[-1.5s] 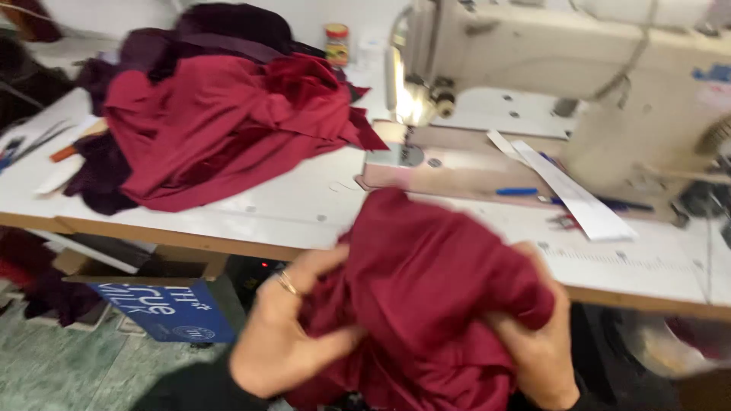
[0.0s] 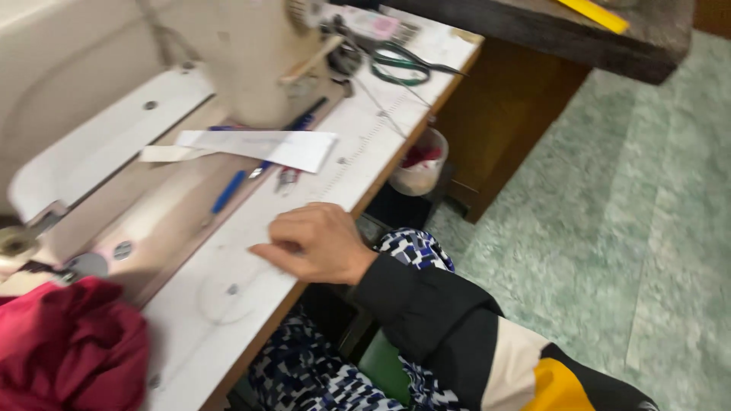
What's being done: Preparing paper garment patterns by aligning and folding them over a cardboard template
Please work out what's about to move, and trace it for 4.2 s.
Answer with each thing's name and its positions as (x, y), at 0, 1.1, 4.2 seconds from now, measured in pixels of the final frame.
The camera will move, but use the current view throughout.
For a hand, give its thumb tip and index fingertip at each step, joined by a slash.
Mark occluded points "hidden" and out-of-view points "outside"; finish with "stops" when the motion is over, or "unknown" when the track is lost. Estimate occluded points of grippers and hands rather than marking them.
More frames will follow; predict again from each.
left hand: (93, 390)/(80, 342) (254, 312)/(244, 258) outside
right hand: (254, 246)/(290, 250) (402, 123)/(402, 99) outside

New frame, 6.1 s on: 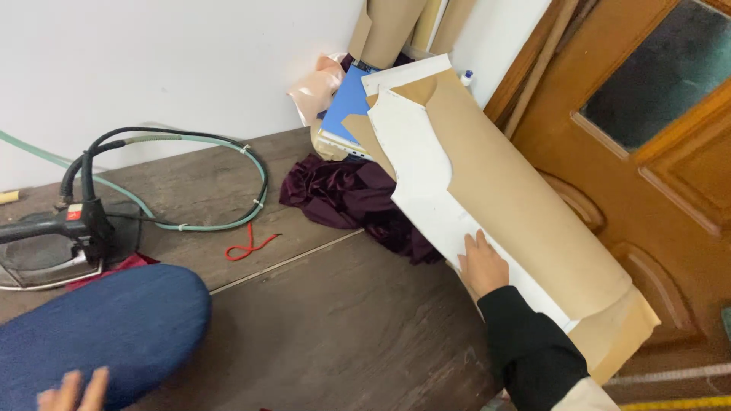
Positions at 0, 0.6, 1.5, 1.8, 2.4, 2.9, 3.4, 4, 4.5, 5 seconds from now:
white sleeve pattern marked SIZE L2: (440, 211) (450, 195) (250, 241) (263, 273) (285, 298) (278, 297) stops
white bodice pattern with taped dart: hidden hidden hidden hidden hidden hidden hidden hidden (505, 234) (484, 230)
tan paper pattern with dart slit: (368, 137) (368, 137) (368, 137) (368, 137) (473, 166) (488, 168) (461, 208) (502, 201) (473, 142) (449, 135)
ochre kraft paper sheet: (611, 337) (611, 337) (611, 337) (611, 337) (611, 337) (611, 337) (611, 337) (490, 278) (426, 127) (416, 128)
large curled tan paper pattern: (520, 200) (520, 200) (520, 200) (520, 200) (531, 163) (531, 158) (545, 204) (565, 193) (556, 183) (532, 178)
white paper sheet with printed measurements: (405, 73) (405, 73) (405, 73) (405, 73) (405, 73) (405, 73) (405, 73) (405, 73) (405, 73) (493, 217)
left hand: (145, 386)/(126, 364) (391, 315)/(384, 288) (222, 308)/(223, 311) (218, 319)/(224, 327) (272, 340)/(241, 301) (443, 288)/(436, 262) (451, 259)/(445, 248) (447, 261)/(442, 254) (534, 260)/(517, 224) (522, 268)/(518, 235)
right hand: (456, 259)/(468, 233) (472, 235)/(467, 231) (453, 256)/(456, 225) (458, 253)/(446, 221) (522, 200)/(503, 173) (543, 197)/(519, 177) (491, 271)/(477, 234) (553, 249)/(530, 224) (531, 233)/(529, 197) (533, 235)/(504, 226)

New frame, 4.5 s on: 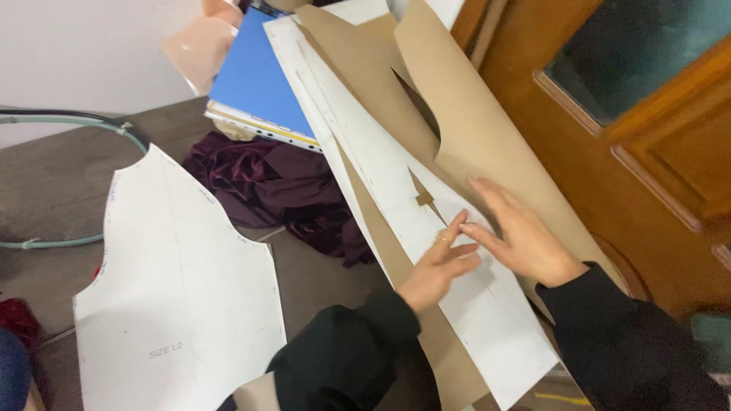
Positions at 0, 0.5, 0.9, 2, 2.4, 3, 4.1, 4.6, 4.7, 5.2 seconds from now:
white sleeve pattern marked SIZE L2: (177, 314) (177, 314) (177, 314) (177, 314) (177, 314) (177, 314) (177, 314) (223, 303) (212, 305) (233, 317)
white bodice pattern with taped dart: (440, 226) (420, 218) (444, 183) (435, 182) (435, 182) (439, 188) (135, 353) outside outside outside
tan paper pattern with dart slit: (394, 108) (366, 97) hidden hidden hidden hidden (376, 148) (477, 278) stops
ochre kraft paper sheet: (360, 86) (338, 79) hidden hidden hidden hidden (362, 159) (445, 264) stops
large curled tan paper pattern: (503, 160) (477, 151) (501, 111) (491, 105) (488, 102) (485, 101) (448, 185) stops
white paper sheet with printed measurements: (308, 80) (433, 193) (460, 127) (447, 126) (448, 127) (450, 126) (333, 217) stops
left hand: (471, 261)/(456, 213) (462, 265)/(460, 223) (393, 222)/(379, 207) (396, 207)/(364, 173) (394, 210)/(364, 176) (387, 185)/(387, 189) (32, 318)/(22, 279) outside outside outside
right hand: (468, 227)/(467, 180) (476, 224)/(444, 212) (526, 193)/(497, 167) (523, 195)/(498, 171) (523, 194)/(497, 174) (520, 196)/(492, 174) (391, 245)/(377, 229) (259, 308)/(286, 281) (256, 312)/(282, 288) (288, 286)/(294, 280)

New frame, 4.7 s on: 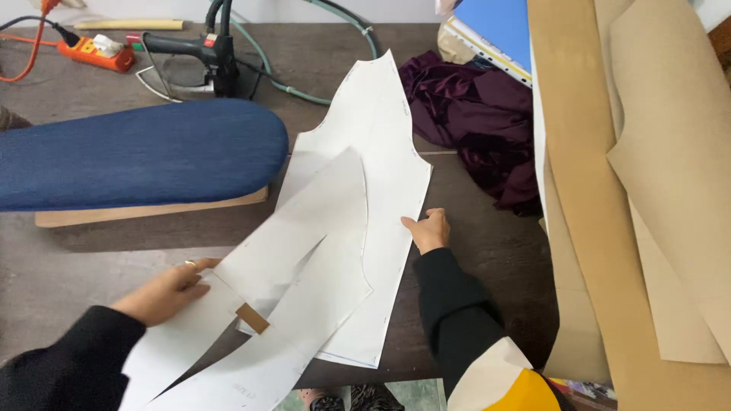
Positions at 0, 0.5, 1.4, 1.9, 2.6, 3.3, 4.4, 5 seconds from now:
white sleeve pattern marked SIZE L2: (371, 200) (385, 214) (401, 239) (286, 281) (290, 285) (304, 278) (291, 284) (301, 270)
white bodice pattern with taped dart: (260, 314) (258, 322) (411, 248) stops
left hand: (207, 286)/(224, 266) (217, 286)/(223, 267) (238, 263)/(266, 242) (260, 374)/(245, 311) (237, 256)/(226, 223) (244, 244)/(230, 216) (183, 299)/(175, 294) (193, 276)/(186, 276)
right hand: (404, 219)/(428, 213) (443, 209)/(450, 207) (430, 326)/(434, 333) (367, 357)/(359, 366) (413, 324)/(405, 334) (394, 328)/(401, 341) (383, 326)/(386, 336) (438, 227)/(458, 245)

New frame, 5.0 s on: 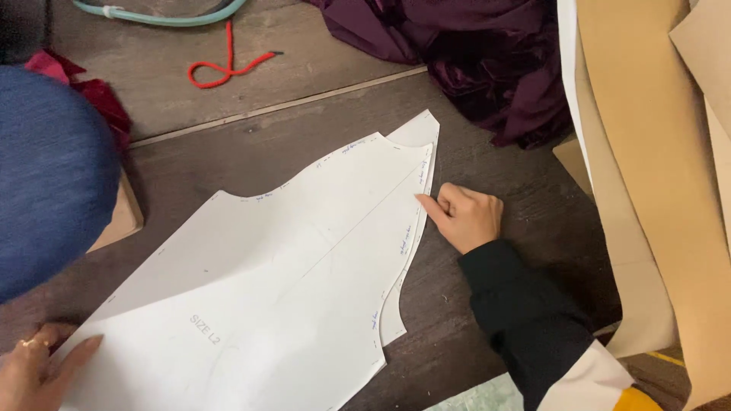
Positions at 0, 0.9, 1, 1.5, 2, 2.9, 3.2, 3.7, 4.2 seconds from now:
white sleeve pattern marked SIZE L2: (240, 311) (243, 306) (243, 306) (242, 306) (233, 306) (235, 302) (239, 299) (183, 308) (134, 341)
left hand: (93, 341)/(86, 341) (97, 349)/(79, 348) (96, 348)/(79, 347) (93, 346)/(74, 352) (89, 340)/(75, 343) (125, 348)/(90, 328) (130, 340)/(87, 321) (42, 322)/(4, 310) (289, 394)/(274, 348)
right hand: (419, 193)/(453, 216) (420, 190)/(450, 213) (420, 191)/(450, 213) (424, 188)/(451, 213) (437, 186)/(453, 207) (439, 180)/(455, 203) (434, 175)/(452, 197) (390, 252)/(400, 267) (381, 289)/(387, 297)

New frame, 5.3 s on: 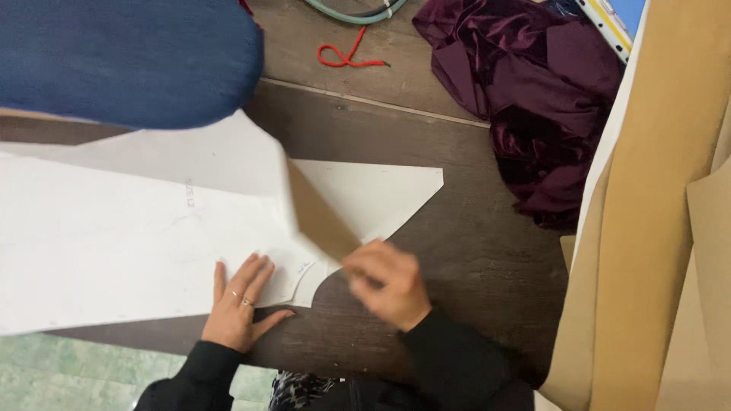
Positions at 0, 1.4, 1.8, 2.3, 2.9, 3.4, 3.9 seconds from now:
white sleeve pattern marked SIZE L2: (188, 217) (218, 220) (214, 223) (248, 217) (260, 210) stops
left hand: (289, 313)/(271, 264) (257, 307)/(279, 284) (247, 307)/(283, 281) (275, 301)/(301, 275) (298, 315)/(298, 277) stops
right hand: (347, 266)/(347, 263) (417, 196)/(425, 183) (444, 214)/(450, 197) (427, 213)/(434, 194) (427, 210)/(441, 189) stops

